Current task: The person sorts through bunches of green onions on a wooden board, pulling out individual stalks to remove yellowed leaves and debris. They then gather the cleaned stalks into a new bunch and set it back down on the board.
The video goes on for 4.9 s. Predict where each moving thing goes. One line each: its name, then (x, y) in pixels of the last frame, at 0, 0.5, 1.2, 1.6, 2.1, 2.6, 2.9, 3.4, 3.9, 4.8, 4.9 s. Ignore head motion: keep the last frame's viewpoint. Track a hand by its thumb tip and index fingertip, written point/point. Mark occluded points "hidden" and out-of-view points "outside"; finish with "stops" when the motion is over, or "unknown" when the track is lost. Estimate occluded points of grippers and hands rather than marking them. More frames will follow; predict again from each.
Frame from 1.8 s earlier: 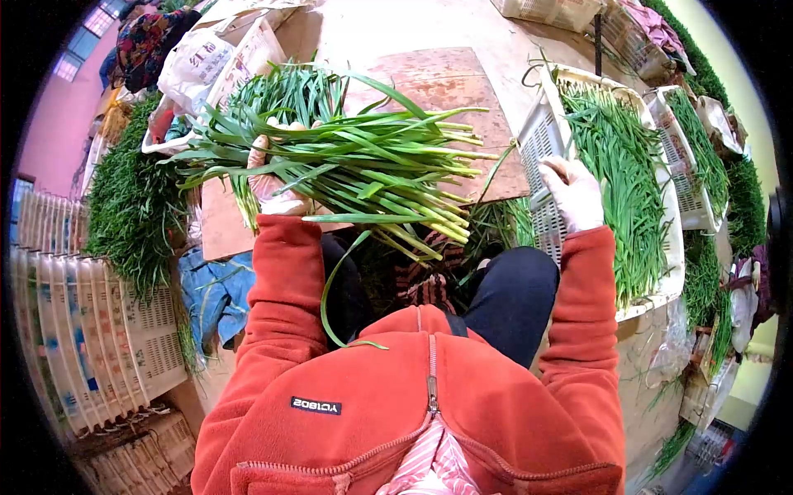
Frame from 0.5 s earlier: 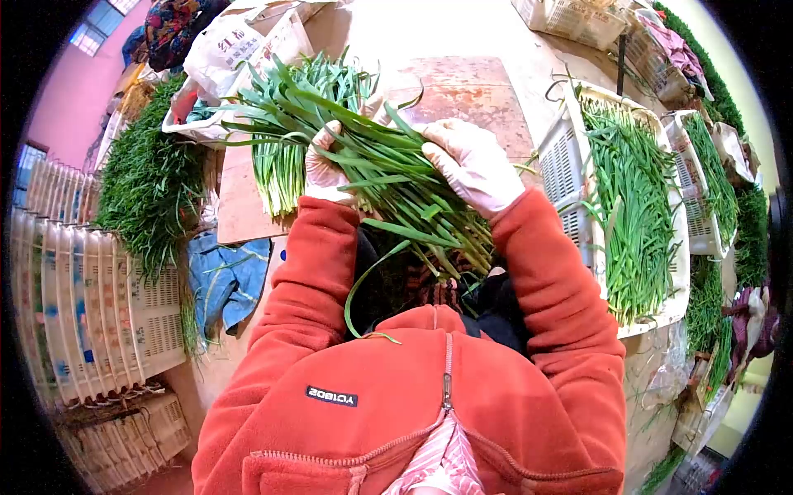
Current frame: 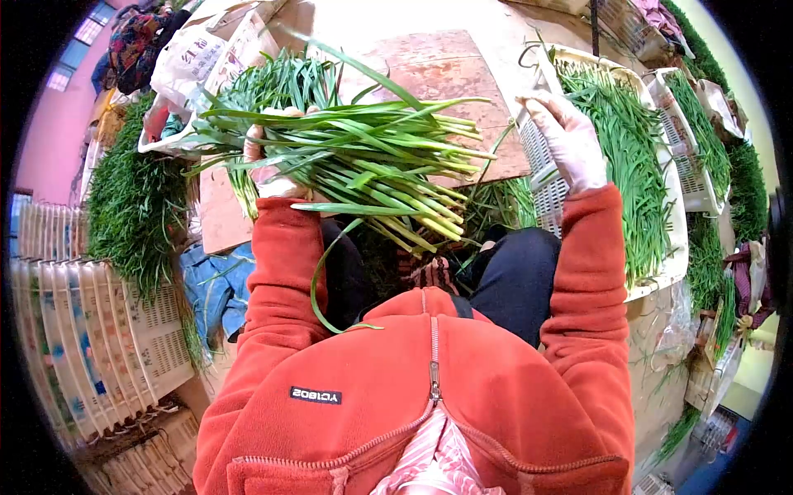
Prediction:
large bunch of green onions: (347, 155) (340, 145) (286, 131) (290, 131) (389, 121) (423, 103) (421, 96) stops
small bunch of green onions: hidden hidden hidden hidden hidden (352, 121) (352, 121) (327, 123) (335, 108) (343, 114) (343, 114)
left hand: (252, 131)/(275, 113) (247, 132)/(266, 113) (200, 159)/(215, 138) (205, 152)/(222, 129) (345, 48)/(363, 48) (383, 51)/(370, 54) (312, 67)/(313, 58) (346, 171)/(308, 160) (381, 166)/(345, 127) (385, 163)/(387, 166) (387, 161)/(391, 166)
right hand: (526, 109)/(519, 97) (470, 137)/(472, 124) (406, 157)/(404, 143) (515, 150)/(519, 141) (469, 167)/(464, 111) (459, 128)/(485, 110) (473, 126)/(495, 110) (447, 134)/(452, 114) (425, 197)/(445, 196) (413, 190)/(418, 189) (409, 188)/(416, 187)

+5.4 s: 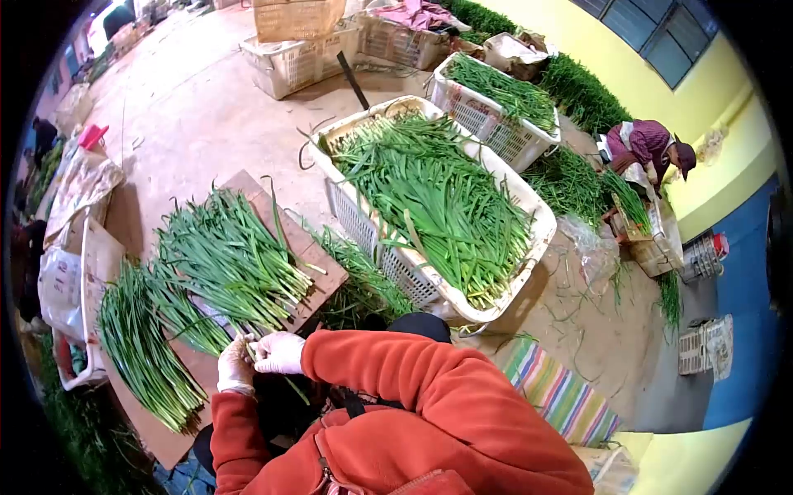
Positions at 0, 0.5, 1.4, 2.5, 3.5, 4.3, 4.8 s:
single green onion stalk: hidden hidden hidden (222, 331) (218, 351) (114, 403) hidden
left hand: (238, 334)/(248, 336) (236, 335)/(243, 341) (212, 349)/(205, 355) (238, 343)/(244, 347) (225, 354)/(238, 359) (112, 402)/(126, 397) (193, 346)/(198, 356)
right hand: (259, 368)/(267, 363) (305, 407)/(307, 400) (261, 343)/(270, 337) (254, 367)/(259, 365) (259, 408)/(274, 412) (266, 370)/(281, 358) (242, 390)/(250, 396)

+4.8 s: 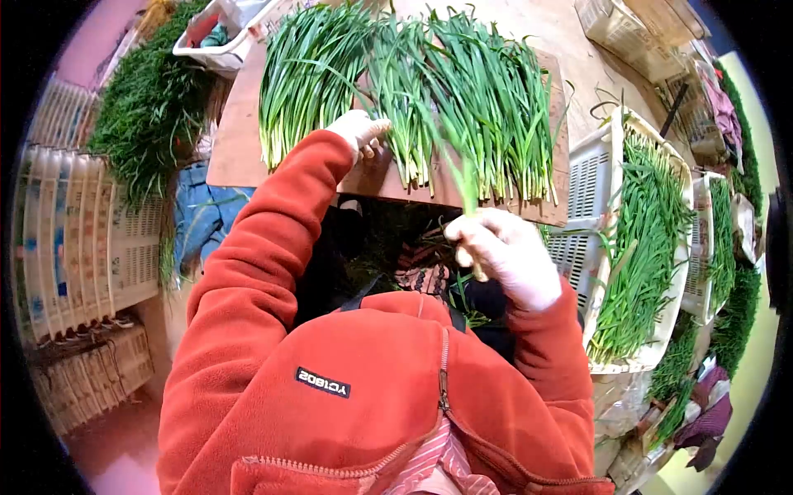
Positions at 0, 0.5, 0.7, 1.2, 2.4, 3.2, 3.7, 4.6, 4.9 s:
medium bunch of green onions: hidden hidden hidden hidden (456, 93) (492, 100) (487, 99) (463, 95) (459, 96)
small bunch of green onions: (403, 101) (401, 99) (401, 80) (401, 74) (399, 95) stops
left hand: (392, 120)/(383, 132) (392, 120)/(381, 123) (408, 120)/(393, 121) (420, 119)/(420, 122) (459, 152)/(465, 158) (480, 168)/(487, 169) (448, 156)/(458, 163) (461, 152)/(469, 160) (457, 153)/(460, 158)
right hand: (464, 225)/(455, 236) (422, 151)/(445, 145) (397, 158)/(439, 126) (382, 157)/(413, 133) (441, 179)/(462, 162) (472, 155)/(469, 158) (475, 189)/(481, 177) (459, 183)/(463, 174) (466, 250)/(468, 234)

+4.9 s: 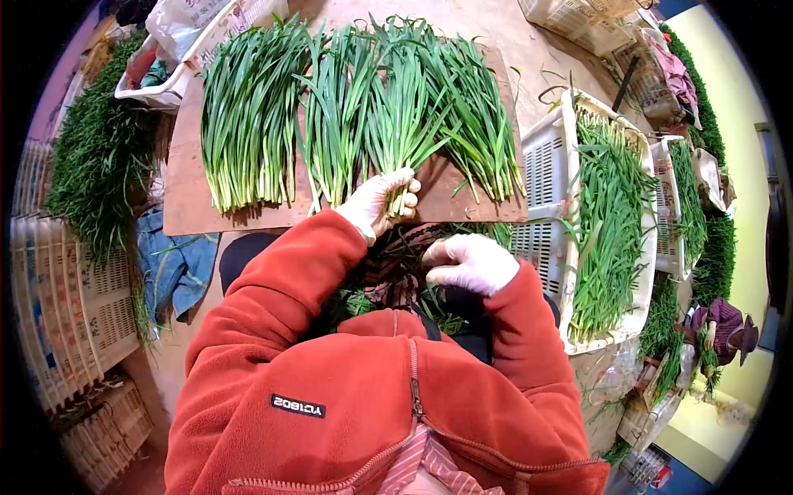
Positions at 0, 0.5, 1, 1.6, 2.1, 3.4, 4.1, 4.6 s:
medium bunch of green onions: (401, 111) (422, 110) (417, 117) (417, 117) (411, 117) (423, 115) (439, 109) (438, 34)
left hand: (406, 171)/(409, 176) (422, 216)/(411, 180) (420, 183)/(439, 192) (428, 196)/(438, 197) (425, 196)/(423, 192) (423, 191)/(431, 196) (439, 233)/(459, 227) (427, 171)/(424, 105)
right hand: (429, 271)/(429, 252) (402, 151)/(419, 139) (431, 132)/(434, 131) (437, 187)/(441, 186) (455, 267)/(454, 256) (401, 270)/(409, 264) (459, 120)/(413, 126) (406, 136)/(424, 72)

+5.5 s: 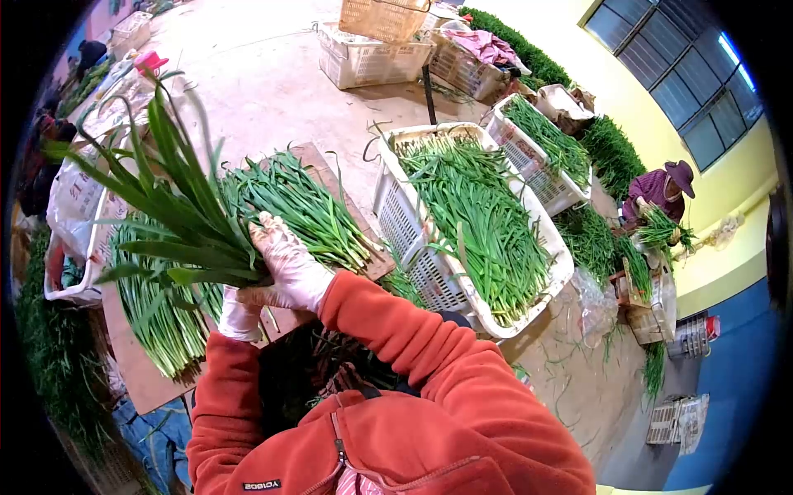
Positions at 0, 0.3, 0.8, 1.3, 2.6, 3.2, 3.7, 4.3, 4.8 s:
medium bunch of green onions: (192, 210) (188, 251) (211, 278) (217, 285) (240, 243) (184, 267) (195, 269) (213, 260) (216, 260)
small bunch of green onions: (211, 278) (211, 278) (211, 278) (211, 278) (211, 278) (211, 278) (211, 278) (252, 268) (250, 269)
left hand: (246, 270)/(252, 248) (222, 259)/(225, 243) (198, 262)/(202, 253) (201, 274)/(207, 261) (273, 273)/(259, 265) (203, 292)/(192, 285) (214, 302)/(199, 294) (236, 286)/(213, 279) (226, 277)/(188, 275)
right hand: (247, 302)/(256, 222) (273, 264)/(272, 212) (317, 263)/(307, 255) (296, 319)/(286, 286) (297, 328)/(298, 307) (301, 316)/(303, 307) (294, 319)/(294, 308) (290, 311)/(287, 290) (324, 257)/(329, 233)

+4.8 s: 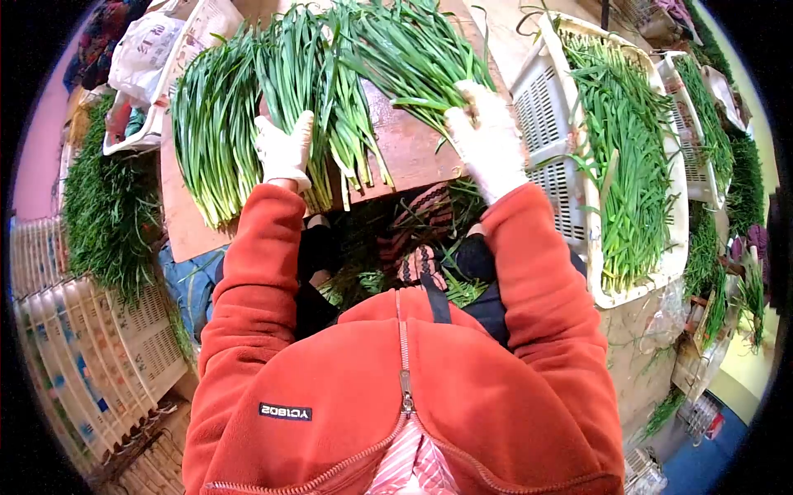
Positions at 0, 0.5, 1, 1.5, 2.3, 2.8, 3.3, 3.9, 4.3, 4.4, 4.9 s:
large bunch of green onions: (421, 62) (415, 59) (409, 70) (395, 71) (395, 71) (393, 69) (391, 73) (423, 80) (401, 79) stops
left hand: (307, 117)/(257, 112) (376, 123)/(357, 90) (416, 125)/(441, 137) (401, 123)/(442, 132) (439, 154)/(444, 154) (418, 145)/(435, 148) (419, 144)/(427, 154) (418, 164)/(442, 161) (417, 156)/(436, 153) (412, 157)/(437, 154) (416, 161)/(443, 162)
right hand: (448, 118)/(464, 90) (450, 133)/(489, 86) (421, 139)/(429, 117) (424, 134)/(436, 133) (425, 128)/(432, 112) (400, 189)/(391, 171) (478, 196)/(485, 171) (451, 117)/(443, 113) (441, 129)/(439, 119) (450, 132)/(453, 122) (428, 123)/(435, 127)

